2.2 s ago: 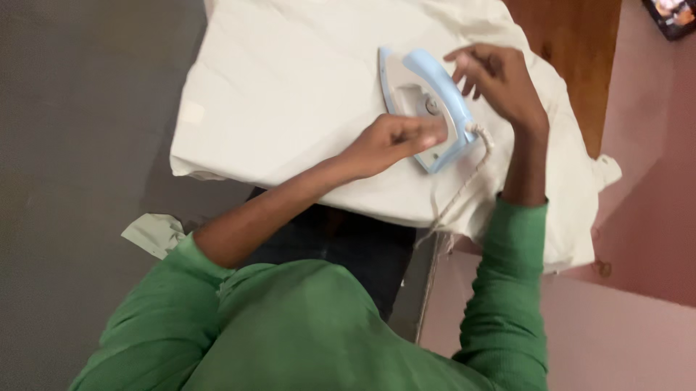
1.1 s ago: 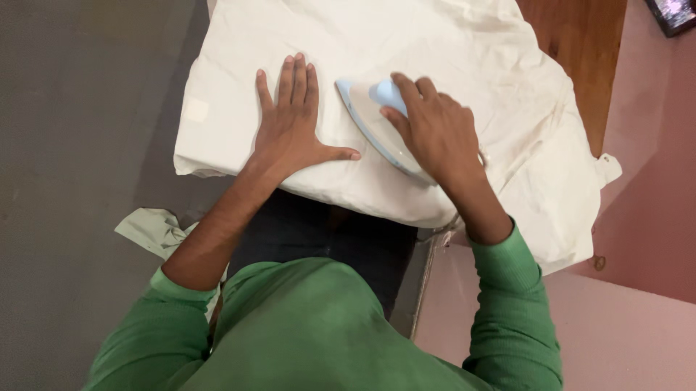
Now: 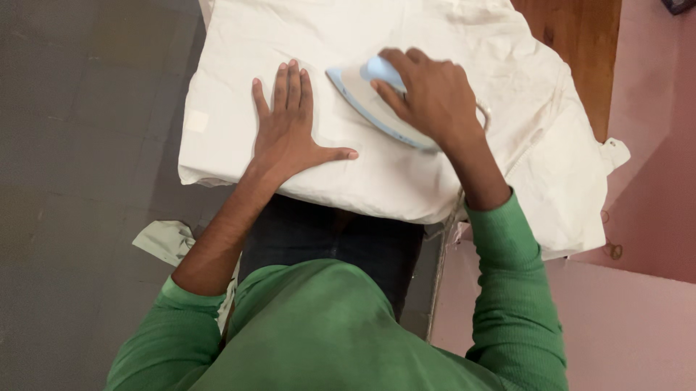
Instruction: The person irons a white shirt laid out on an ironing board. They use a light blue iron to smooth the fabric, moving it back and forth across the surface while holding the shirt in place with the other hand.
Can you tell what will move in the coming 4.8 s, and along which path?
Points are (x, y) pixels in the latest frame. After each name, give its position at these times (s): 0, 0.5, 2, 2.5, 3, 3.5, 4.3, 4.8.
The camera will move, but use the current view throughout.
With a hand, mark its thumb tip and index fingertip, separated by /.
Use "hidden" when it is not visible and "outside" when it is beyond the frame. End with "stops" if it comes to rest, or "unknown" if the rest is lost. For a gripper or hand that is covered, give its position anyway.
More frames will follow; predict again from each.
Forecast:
light blue and white iron: (394, 102) (410, 155) (413, 99) (412, 140) (413, 95) (428, 60) (406, 146) (384, 83)
right hand: (377, 83)/(387, 54) (393, 145)/(404, 116) (396, 76)/(415, 54) (393, 127)/(411, 99) (398, 69)/(425, 53) (418, 25)/(447, 22) (390, 131)/(409, 104) (364, 59)/(387, 34)

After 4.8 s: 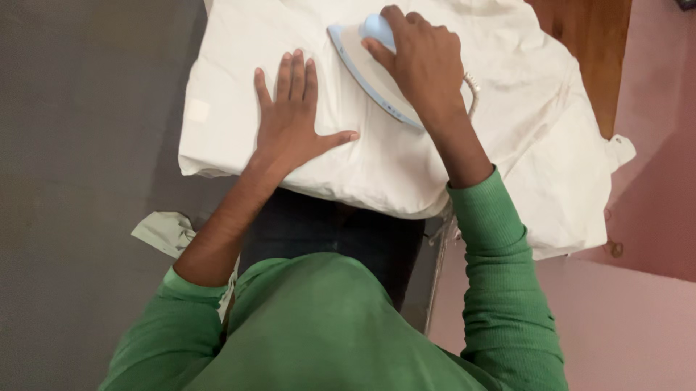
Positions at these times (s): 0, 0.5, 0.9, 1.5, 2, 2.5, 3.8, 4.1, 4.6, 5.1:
light blue and white iron: (387, 70) (389, 34) (389, 89) (394, 118) (398, 58) hidden (443, 61) (433, 82) (427, 147) (396, 94)
right hand: (367, 43)/(391, 18) outside (366, 63)/(389, 38) (372, 102)/(395, 75) (379, 24)/(408, 2) unknown

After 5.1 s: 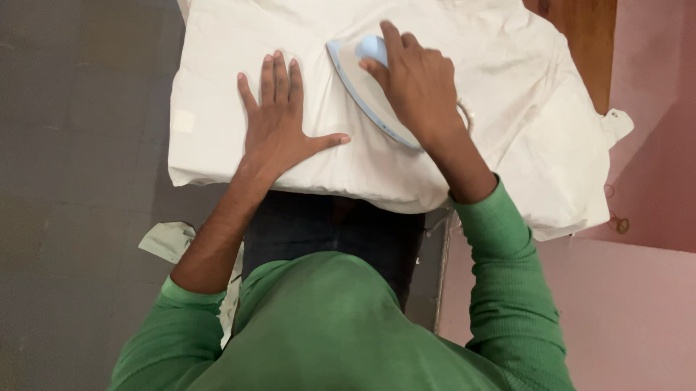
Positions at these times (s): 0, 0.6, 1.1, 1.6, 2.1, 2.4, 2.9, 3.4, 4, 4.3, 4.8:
light blue and white iron: (383, 89) (411, 90) (398, 96) (369, 88) (330, 127) (332, 102) (330, 66) (307, 108) (292, 96) (298, 62) (294, 84)
left hand: (348, 143)/(289, 65) (359, 120)/(369, 114) (392, 80)/(414, 78) (370, 58)/(388, 73) (342, 86)/(352, 116) (345, 55)/(356, 87) (343, 10)/(356, 49) (305, 60)/(326, 89) (284, 48)/(311, 76) (293, 5)/(320, 37) (289, 32)/(315, 64)
right hand: (363, 65)/(389, 25) (432, 37)/(409, 11) (412, 61)/(401, 35) (418, 55)/(415, 21) (421, 57)/(418, 19) stops

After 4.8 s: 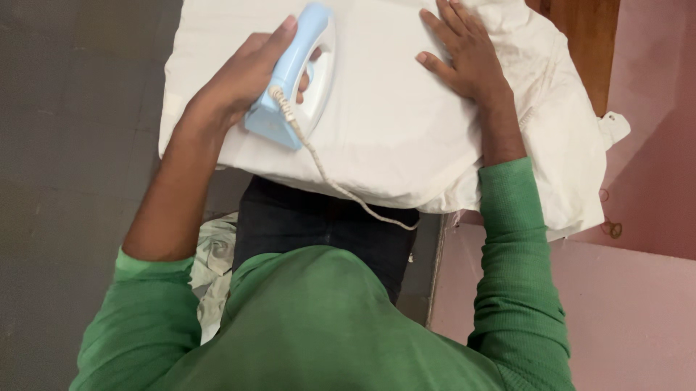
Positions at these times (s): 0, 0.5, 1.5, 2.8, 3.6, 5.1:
light blue and white iron: (295, 77) (283, 115) (349, 112) (375, 117) (404, 71) (406, 74)
left hand: (292, 23)/(316, 57) (281, 65)/(309, 96) (356, 66)/(367, 109) (386, 97)/(401, 114) (421, 47)/(436, 58) (368, 78)/(372, 79)
right hand: (419, 56)/(425, 13) (420, 57)/(426, 14) (421, 54)/(426, 11) (419, 54)/(425, 9) (431, 47)/(424, 6) (429, 44)/(430, 14)

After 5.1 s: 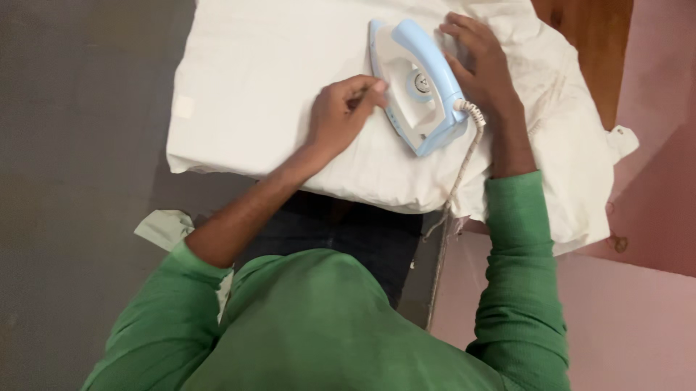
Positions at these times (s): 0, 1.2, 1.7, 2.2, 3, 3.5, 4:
light blue and white iron: (419, 85) (401, 85) hidden hidden (416, 131) (407, 57) (403, 51)
left hand: (381, 88)/(384, 88) (375, 155)/(331, 75) (376, 157)/(330, 76) (375, 156)/(322, 67) stops
right hand: (440, 55)/(443, 26) (404, 86)/(404, 13) unknown

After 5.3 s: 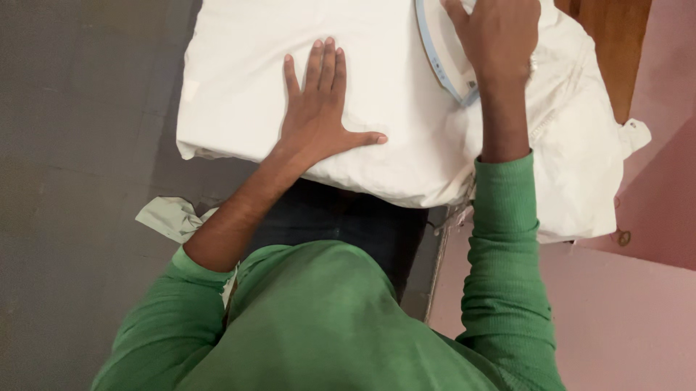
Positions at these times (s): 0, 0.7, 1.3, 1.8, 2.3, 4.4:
light blue and white iron: (461, 38) (435, 135) (420, 90) (424, 64) (428, 41) (455, 34)
left hand: (383, 142)/(334, 52) (373, 98)/(336, 48) (386, 135)/(340, 49) (383, 140)/(343, 54) (383, 126)/(341, 54) (384, 143)/(338, 54)
right hand: outside (414, 135)/(427, 100) (402, 74)/(431, 35) unknown

